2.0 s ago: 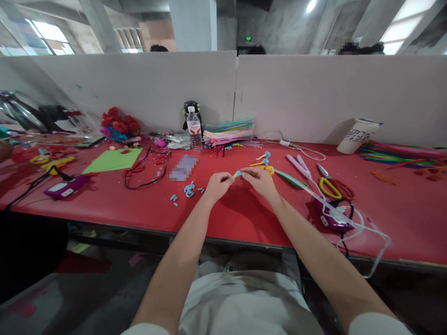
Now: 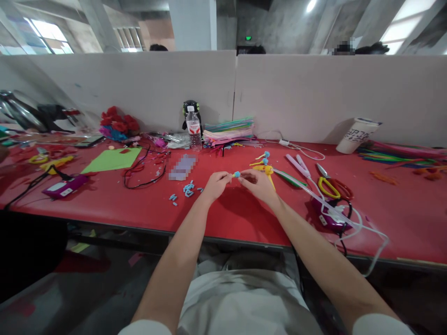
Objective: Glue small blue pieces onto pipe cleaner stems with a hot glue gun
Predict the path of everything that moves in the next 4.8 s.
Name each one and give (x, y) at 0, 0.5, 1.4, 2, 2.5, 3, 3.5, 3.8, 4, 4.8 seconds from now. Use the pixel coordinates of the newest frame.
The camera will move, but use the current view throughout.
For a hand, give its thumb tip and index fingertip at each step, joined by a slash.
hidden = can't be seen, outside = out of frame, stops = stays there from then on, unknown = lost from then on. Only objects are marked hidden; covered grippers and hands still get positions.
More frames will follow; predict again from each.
yellow hot glue gun: (266, 169) (266, 169) (266, 169) (266, 169) (266, 169) (258, 171) (255, 180) stops
right hand: (239, 179)/(240, 176) (240, 179)/(240, 178) (241, 178)/(241, 177) (241, 179)/(241, 178) (262, 192)/(277, 203) (254, 178)/(254, 175) (246, 186)/(247, 186) (246, 186)/(248, 190) stops

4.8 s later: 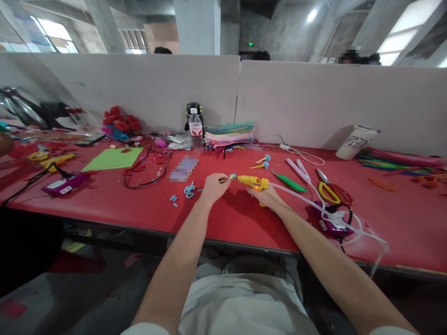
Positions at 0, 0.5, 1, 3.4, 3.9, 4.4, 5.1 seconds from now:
yellow pipe cleaner stem with blue flower head: (233, 176) (232, 176) (233, 173) hidden (227, 160) (232, 169) (235, 168)
yellow hot glue gun: (256, 183) (258, 183) (260, 181) (270, 180) stops

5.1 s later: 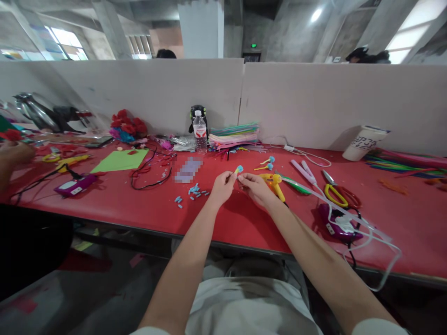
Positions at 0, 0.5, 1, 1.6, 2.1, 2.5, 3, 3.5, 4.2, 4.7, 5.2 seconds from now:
yellow pipe cleaner stem with blue flower head: (239, 169) (237, 172) (237, 173) (239, 174) (238, 175) (239, 176) (239, 178) (239, 181) (239, 180) (240, 180) (233, 174)
left hand: (237, 174)/(237, 181) (235, 176)/(234, 182) (237, 177)/(236, 183) (237, 179)/(236, 184) (236, 179)/(235, 185) (237, 180)/(236, 186) (235, 181)/(235, 188) (237, 183)/(236, 189) (238, 183)/(237, 189) (239, 184)/(237, 190) (231, 179)/(231, 184)
right hand: (240, 178)/(240, 181) (247, 174)/(246, 176) (244, 175)/(243, 177) (245, 176)/(244, 178) (245, 176)/(245, 178) (245, 177)/(243, 180) (246, 177)/(245, 173) (243, 180)/(242, 179) (243, 182)/(242, 180) (243, 183)/(243, 180) (247, 185)/(249, 193)

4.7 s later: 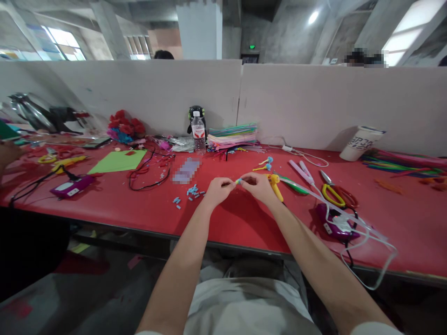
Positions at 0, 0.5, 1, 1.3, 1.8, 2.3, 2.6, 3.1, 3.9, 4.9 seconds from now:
yellow pipe cleaner stem with blue flower head: (238, 181) (231, 175) (234, 173) (230, 175) (231, 177) (231, 177) (231, 177) (232, 178) (233, 176) (239, 162)
yellow hot glue gun: (274, 182) (274, 182) (270, 181) (257, 174) (256, 183) (255, 183) (256, 184) (255, 184) (265, 178) (269, 181)
left hand: (237, 184)/(236, 190) (230, 179)/(230, 185) (231, 178)/(230, 183) (230, 179)/(229, 184) (231, 181)/(230, 186) (231, 181)/(230, 185) (231, 181)/(230, 185) (231, 181)/(230, 186) (232, 179)/(229, 187) (235, 167)/(237, 172)
right hand: (242, 183)/(241, 180) (245, 186)/(248, 194) (272, 195)/(283, 195) (256, 185)/(254, 182) (247, 188)/(250, 194) (248, 190)/(254, 197) (248, 189)/(253, 195) (248, 190)/(252, 195) (258, 182)/(260, 183) unknown

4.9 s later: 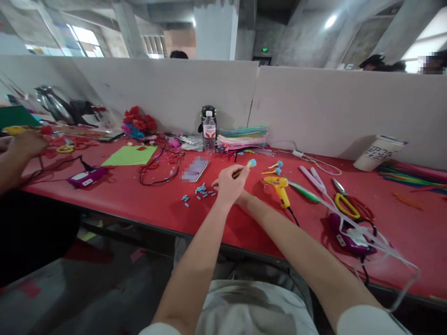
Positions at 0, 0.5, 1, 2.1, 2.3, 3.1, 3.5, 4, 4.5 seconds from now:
yellow pipe cleaner stem with blue flower head: (251, 164) (247, 165) (237, 160) (242, 176) (243, 176) (250, 175) stops
small blue piece: hidden hidden hidden hidden (244, 189) (248, 181) (252, 181) hidden hidden
left hand: (247, 169)/(248, 173) (243, 170)/(244, 175) (235, 165)/(237, 170) (240, 179)/(240, 183) (240, 179)/(240, 183) (247, 179)/(245, 187) stops

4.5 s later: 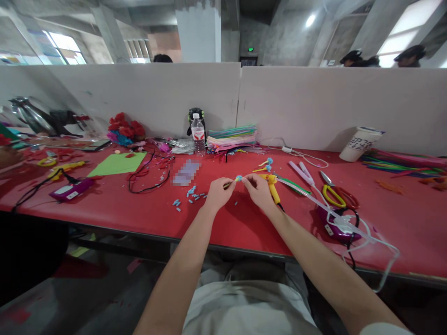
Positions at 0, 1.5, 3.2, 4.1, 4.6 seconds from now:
yellow hot glue gun: (272, 182) (272, 182) (260, 179) (257, 186) (257, 187)
right hand: (244, 179)/(244, 183) (243, 182)/(242, 180) (256, 186)/(258, 185) (250, 191)/(252, 198) (250, 190)/(254, 199)

